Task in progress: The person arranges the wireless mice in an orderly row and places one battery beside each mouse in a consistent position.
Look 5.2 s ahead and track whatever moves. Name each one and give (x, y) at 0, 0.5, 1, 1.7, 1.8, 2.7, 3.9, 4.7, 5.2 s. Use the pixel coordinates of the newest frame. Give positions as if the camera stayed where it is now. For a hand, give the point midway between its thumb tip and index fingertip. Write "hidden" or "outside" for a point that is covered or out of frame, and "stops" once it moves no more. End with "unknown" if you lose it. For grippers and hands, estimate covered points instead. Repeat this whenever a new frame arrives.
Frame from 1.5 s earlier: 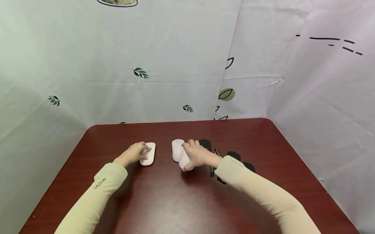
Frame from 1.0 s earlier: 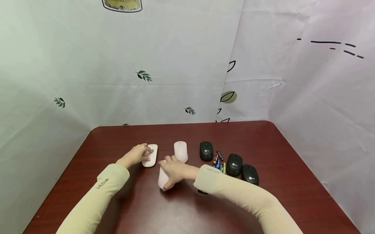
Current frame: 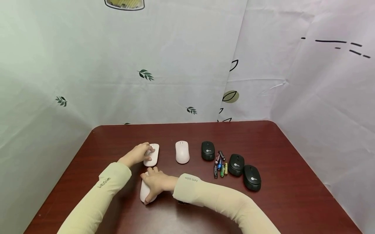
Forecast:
left hand: (149, 157) (149, 157) (149, 157) (149, 157) (149, 157) (152, 157) (150, 181) (148, 191) (147, 192)
right hand: (139, 194) (139, 195) (138, 197) (136, 192) (138, 192) (167, 174) (226, 160) (230, 166) (230, 166)

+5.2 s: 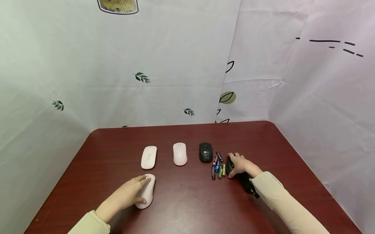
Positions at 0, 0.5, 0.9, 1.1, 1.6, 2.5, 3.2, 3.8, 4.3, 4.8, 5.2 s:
black wireless mouse: (232, 166) (232, 165) (228, 161) (222, 161) (208, 166) (186, 175) (180, 182) (179, 185) stops
right hand: (227, 167) (227, 165) (223, 161) (218, 160) (202, 163) (179, 175) (173, 186) (172, 189) (172, 186) (188, 178) (213, 172)

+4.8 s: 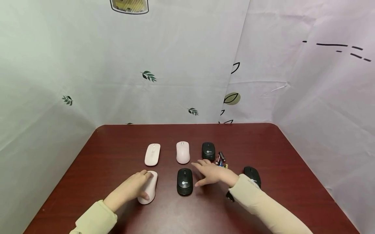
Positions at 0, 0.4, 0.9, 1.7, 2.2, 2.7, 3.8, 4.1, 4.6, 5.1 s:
black wireless mouse: (252, 176) (252, 176) (252, 176) (252, 178) (251, 179) (250, 179) (231, 174) (221, 175) (211, 178) (204, 181)
left hand: (146, 191) (146, 190) (146, 190) (183, 179) (186, 184) (185, 185) stops
right hand: (191, 176) (216, 171) (239, 175) unknown

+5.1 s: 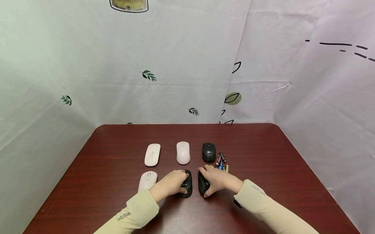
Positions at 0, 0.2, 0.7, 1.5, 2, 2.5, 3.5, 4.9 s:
yellow battery: (227, 168) (227, 168) (227, 168) (230, 170) (238, 173) (251, 174) (274, 177) (239, 172)
right hand: (199, 184) (198, 185) (200, 185) (203, 186) (202, 184) (230, 174) (272, 186) (236, 177)

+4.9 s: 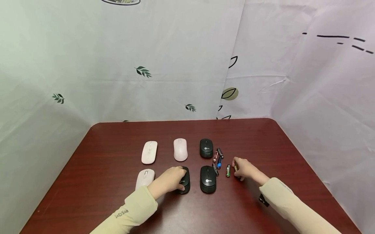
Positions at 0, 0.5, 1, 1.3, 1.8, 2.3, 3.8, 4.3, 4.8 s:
left hand: (181, 187) (181, 187) (181, 187) (180, 187) (181, 185) (182, 184) (218, 167) (218, 172) (218, 169)
right hand: (233, 174) (232, 174) (227, 173) (209, 176) (201, 183) (202, 180) (256, 137) (252, 137) (250, 137)

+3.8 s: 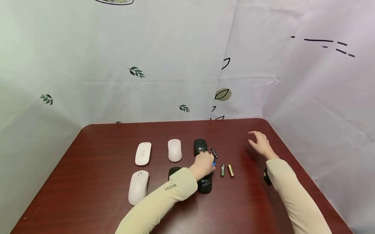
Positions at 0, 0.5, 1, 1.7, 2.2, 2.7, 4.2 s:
black battery: hidden hidden hidden (203, 157) (184, 154) (158, 153) (130, 153)
left hand: (212, 166) (213, 172) (213, 168) (200, 163) (181, 160) (155, 159) (125, 159)
right hand: (248, 137) (245, 137) (243, 136) (234, 134) (220, 134) (199, 138) (137, 155)

